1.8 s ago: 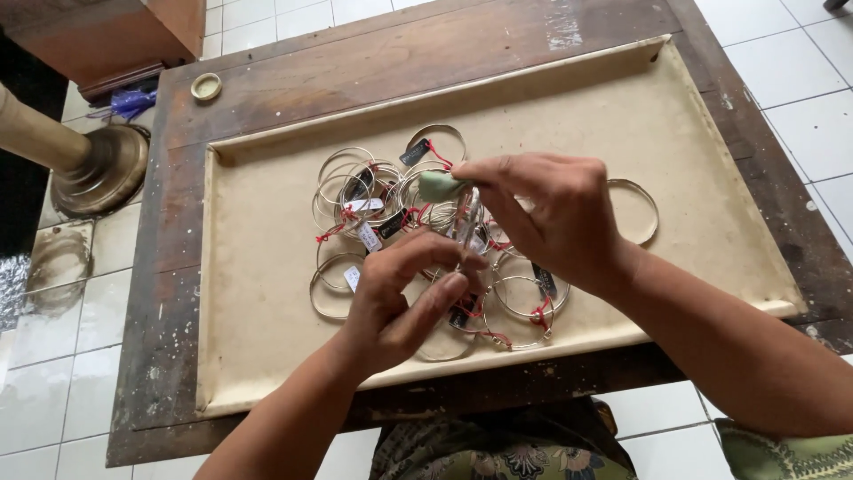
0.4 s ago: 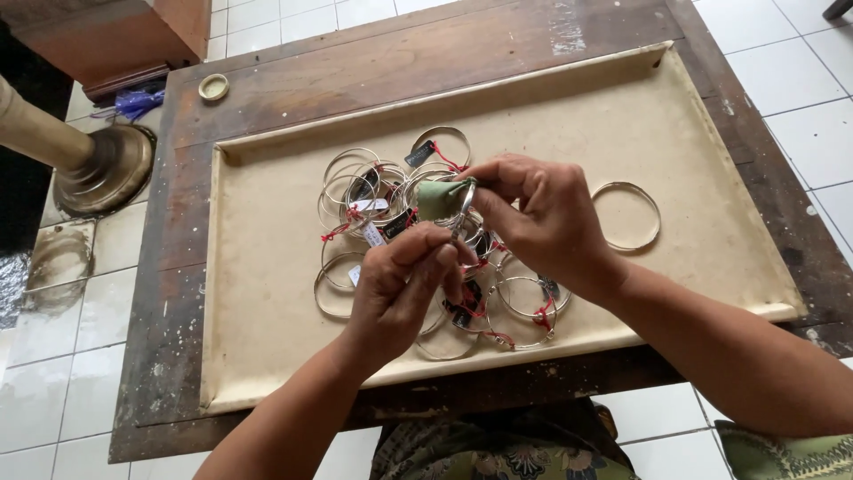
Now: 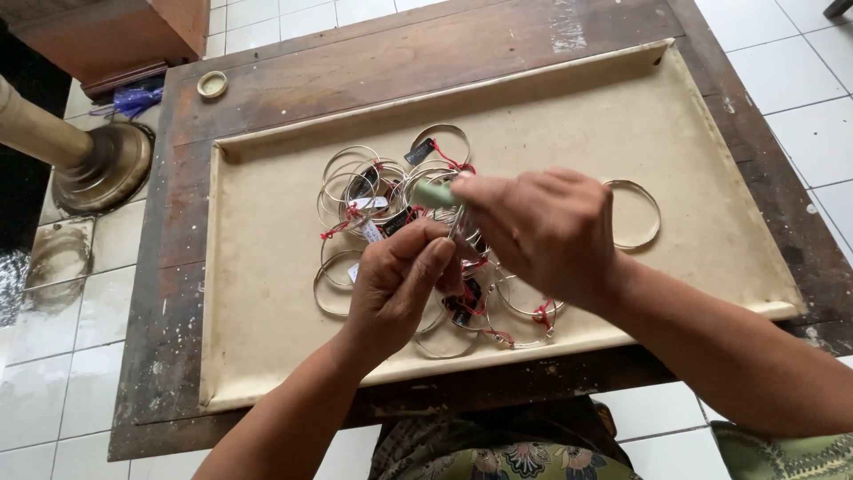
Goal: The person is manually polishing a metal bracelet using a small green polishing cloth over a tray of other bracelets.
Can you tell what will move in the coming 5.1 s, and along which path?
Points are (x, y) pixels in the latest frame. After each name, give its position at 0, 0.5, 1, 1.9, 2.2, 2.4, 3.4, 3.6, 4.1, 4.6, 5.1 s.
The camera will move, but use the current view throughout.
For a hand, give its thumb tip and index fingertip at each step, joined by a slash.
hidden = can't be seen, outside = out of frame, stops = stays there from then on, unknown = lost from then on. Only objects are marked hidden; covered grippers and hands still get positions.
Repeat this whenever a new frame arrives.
green polishing cloth: (433, 195) (430, 204) (442, 186) (450, 182) (429, 198) (431, 197) (439, 204) (446, 193) (440, 197) (434, 211) (442, 192)
left hand: (445, 246)/(470, 260) (448, 248)/(453, 271) (432, 237)/(449, 244) (446, 245)/(463, 262) (442, 243)/(458, 262) (444, 245)/(457, 265) (448, 245)/(459, 266) (457, 256)/(462, 276) (470, 274)/(467, 287) (452, 255)/(466, 284) (451, 247)/(474, 270)
right hand: (464, 209)/(458, 189) (456, 239)/(442, 211) (469, 197)/(462, 181) (476, 180)/(469, 167) (457, 217)/(440, 204) (450, 233)/(436, 215) (455, 221)/(452, 211) (468, 201)/(464, 189) (462, 209)/(463, 197) (461, 238)/(443, 229) (468, 197)/(459, 191)

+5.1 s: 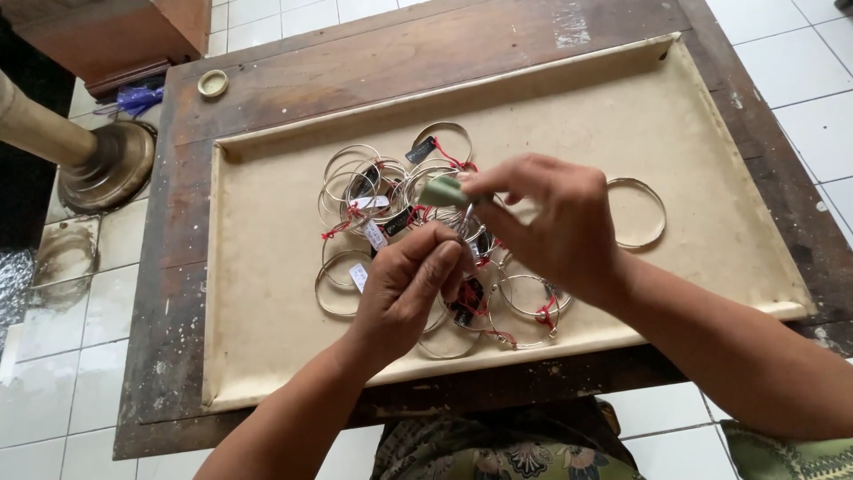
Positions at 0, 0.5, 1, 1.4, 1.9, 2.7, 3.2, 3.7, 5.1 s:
green polishing cloth: (444, 192) (446, 187) (446, 192) (445, 188) (421, 194) (440, 193) (459, 161) (442, 167) (480, 266)
engraved silver bracelet: (465, 221) (470, 223) (470, 226) (472, 222) (430, 229) (462, 220) (465, 203) (455, 211) (453, 237)
left hand: (453, 247)/(476, 271) (455, 259)/(464, 280) (457, 267)/(466, 282) (474, 272)/(490, 287) (429, 242)/(446, 251) (469, 275)/(470, 280) (445, 244)/(456, 264) (454, 235)/(458, 260) (408, 229)/(427, 246)
right hand: (470, 196)/(461, 191) (472, 197)/(469, 182) (472, 205)/(470, 181) (462, 201)/(459, 183) (464, 233)/(430, 214) (465, 203)/(446, 183) (489, 177)/(474, 144) (470, 207)/(449, 175) (499, 268)/(483, 259)

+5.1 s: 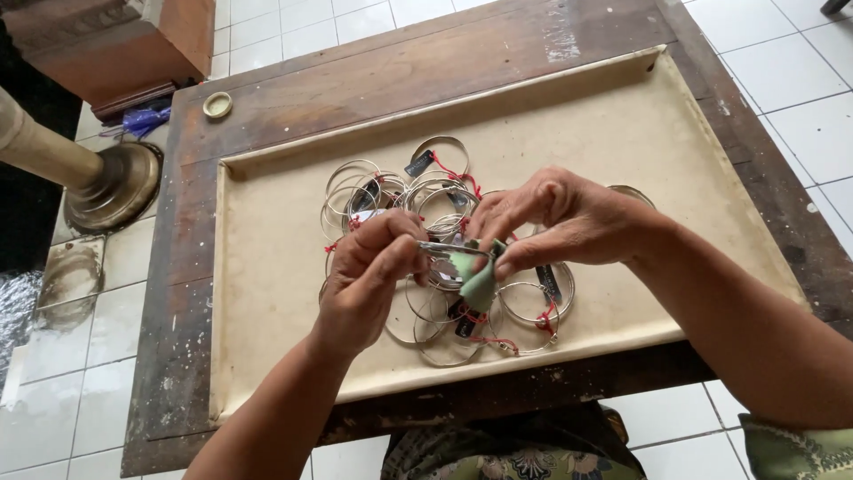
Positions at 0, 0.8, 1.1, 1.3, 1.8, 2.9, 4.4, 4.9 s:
green polishing cloth: (476, 276) (458, 217) (449, 203) (452, 193) (444, 209) (454, 186) (448, 194) (443, 196)
engraved silver bracelet: (449, 249) (458, 248) (459, 242) (460, 239) (457, 244) (463, 230) (462, 234) (472, 230)
left hand: (406, 243)/(424, 258) (444, 251)/(453, 269) (459, 263)/(474, 283) (455, 265)/(467, 282) (451, 264)/(466, 281) (456, 262)/(459, 278) (452, 258)/(464, 264) (474, 275)/(485, 281)
right hand: (494, 278)/(479, 270) (473, 235)/(473, 230) (456, 230)/(448, 217) (459, 222)/(454, 209) (463, 240)/(444, 223) (471, 204)/(456, 189) (462, 212)/(450, 200) (463, 203)/(449, 202)

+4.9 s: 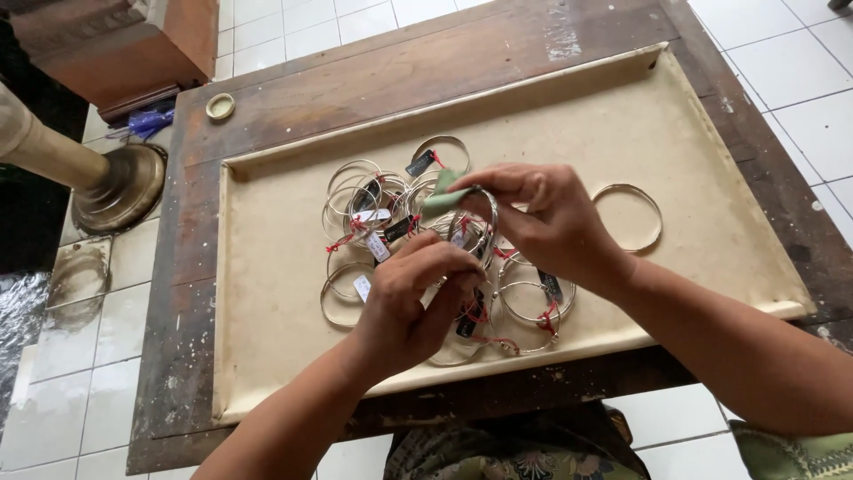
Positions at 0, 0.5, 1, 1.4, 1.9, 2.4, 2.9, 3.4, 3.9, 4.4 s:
green polishing cloth: (444, 193) (448, 191) (444, 189) (441, 191) (451, 186) (456, 184) (510, 106) (497, 122) (480, 145) (496, 124)
engraved silver bracelet: (473, 227) (471, 238) (465, 233) (470, 230) (470, 235) (467, 234) (555, 145) (539, 167) (522, 190) (503, 122)
bunch of bangles tied with red string: hidden hidden hidden hidden hidden hidden (458, 240) (454, 244) (442, 232) (382, 173)
left hand: (475, 272)/(486, 278) (467, 274)/(478, 277) (461, 259)/(478, 282) (467, 276)/(473, 282) (456, 275)/(466, 285) (469, 272)/(475, 271) (468, 263)/(459, 200) (453, 251)/(443, 250) (432, 225)/(433, 224) (342, 183)/(344, 180)
right hand: (464, 200)/(450, 199) (476, 202)/(451, 195) (469, 205)/(451, 201) (464, 204)/(448, 184) (478, 204)/(456, 185) (466, 212)/(460, 191) (538, 119)/(529, 103) (522, 132)/(508, 117) (498, 155)/(488, 141) (519, 139)/(512, 118)

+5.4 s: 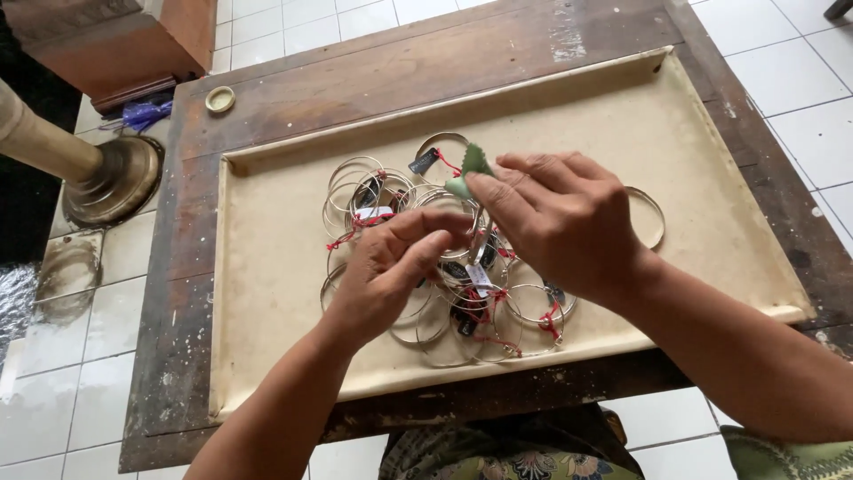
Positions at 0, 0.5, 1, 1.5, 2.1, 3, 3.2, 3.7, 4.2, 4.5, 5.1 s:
green polishing cloth: (469, 173) (448, 207) (470, 163) (466, 171) (469, 167) (467, 182) (457, 210) (460, 209) (466, 192) (468, 186) (467, 197)
engraved silver bracelet: (477, 229) (457, 240) (481, 221) (485, 226) (478, 225) (467, 229) (468, 248) (470, 250) (480, 243) stops
left hand: (445, 236)/(471, 222) (447, 244)/(463, 244) (458, 262)/(467, 267) (462, 266)/(477, 270) (459, 264)/(472, 272) (450, 247)/(457, 251) (456, 256)/(468, 256) (462, 260)/(471, 260) (472, 270)/(470, 279) (473, 267)/(478, 270) (463, 261)/(469, 257)
right hand: (479, 188)/(471, 185) (453, 232)/(442, 215) (487, 182)/(476, 175) (487, 187)/(475, 175) (486, 188)/(474, 173) (478, 203)/(480, 194) (462, 232)/(468, 233) (472, 235)/(473, 234) (467, 214)/(480, 215) (478, 208)/(479, 200) (482, 211)/(477, 206)

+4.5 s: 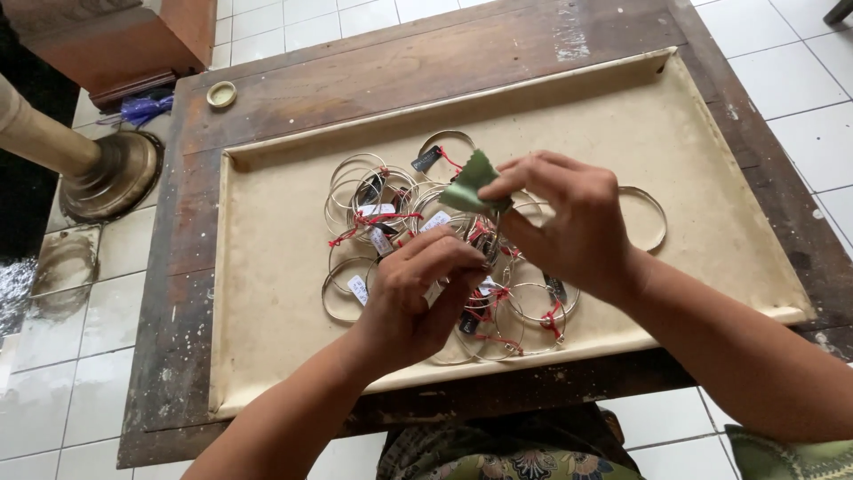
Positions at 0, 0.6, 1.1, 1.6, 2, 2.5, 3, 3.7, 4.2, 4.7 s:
green polishing cloth: (473, 185) (472, 196) (474, 181) (465, 191) (466, 189) (466, 182) (450, 214) (470, 183) (466, 171) (472, 165)
engraved silver bracelet: (490, 240) (485, 241) (476, 228) (472, 236) (471, 230) (484, 236) (472, 256) (481, 240) (491, 218) (476, 223)
left hand: (477, 266)/(482, 269) (468, 260)/(474, 256) (462, 258)/(465, 262) (465, 253)/(487, 248) (459, 248)/(488, 244) (478, 264)/(491, 274) (474, 274)/(488, 285) (470, 271)/(479, 274) (481, 266)/(498, 265) (460, 242)/(474, 242)
right hand: (482, 207)/(484, 199) (487, 211)/(482, 205) (478, 200)/(474, 184) (471, 214)/(466, 201) (485, 201)/(470, 191) (485, 198)/(478, 183) (468, 245)/(458, 228) (483, 214)/(484, 196) (491, 186)/(479, 172) (482, 191)/(479, 184)

